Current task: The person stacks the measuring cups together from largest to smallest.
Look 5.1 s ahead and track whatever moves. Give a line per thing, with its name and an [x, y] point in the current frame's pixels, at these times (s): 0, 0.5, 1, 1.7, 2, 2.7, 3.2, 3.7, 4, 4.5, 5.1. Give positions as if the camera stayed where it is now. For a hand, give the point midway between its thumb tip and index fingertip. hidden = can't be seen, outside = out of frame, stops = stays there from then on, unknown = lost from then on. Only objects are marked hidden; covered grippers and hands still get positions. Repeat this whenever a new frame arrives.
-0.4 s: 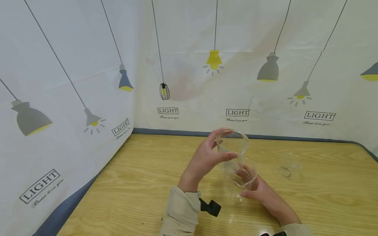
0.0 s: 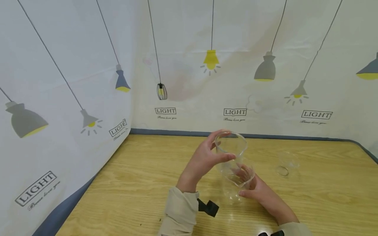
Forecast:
medium-large clear measuring cup: [230, 153] [232, 155] [234, 155] [240, 162] [240, 164] [238, 165] [236, 165] [235, 166] stops
left hand: [231, 142] [233, 143] [235, 145] [240, 151] [240, 154] [237, 154] [234, 154] [235, 156] [235, 156] stops

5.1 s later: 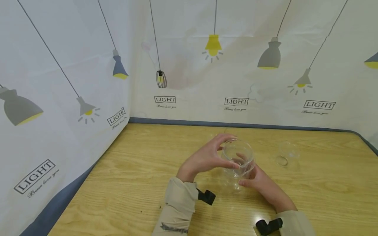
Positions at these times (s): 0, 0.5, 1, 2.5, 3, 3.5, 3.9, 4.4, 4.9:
left hand: [236, 150] [236, 151] [236, 152] [236, 154] stops

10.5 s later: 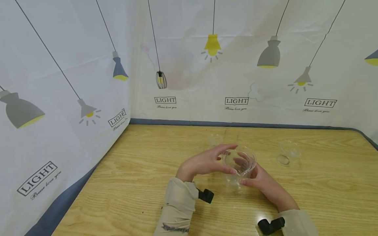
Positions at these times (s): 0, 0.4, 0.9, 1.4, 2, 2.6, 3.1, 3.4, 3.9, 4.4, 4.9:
left hand: [234, 155] [234, 154] [223, 144] [210, 137] [214, 149] [225, 162] [230, 163] stops
right hand: [237, 163] [237, 163] [237, 163] [237, 163] [237, 163] [237, 163] [237, 163] [238, 163] [237, 163] [242, 160] [251, 153]

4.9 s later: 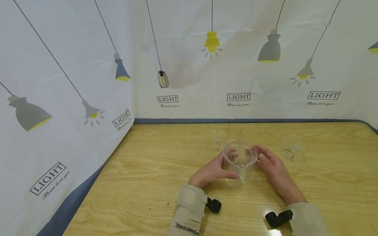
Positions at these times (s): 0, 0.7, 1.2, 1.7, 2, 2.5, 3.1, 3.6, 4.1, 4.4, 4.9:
right hand: [253, 149] [267, 144] [278, 142] [295, 141] [305, 142] [322, 145] [310, 145] [308, 139] [305, 138] [304, 139] [297, 139]

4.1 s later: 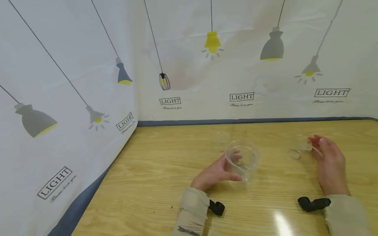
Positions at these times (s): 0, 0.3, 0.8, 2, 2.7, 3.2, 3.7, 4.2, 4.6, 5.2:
right hand: [312, 138] [311, 139] [303, 139] [296, 141] [296, 141] [294, 141] [294, 141] [290, 141] stops

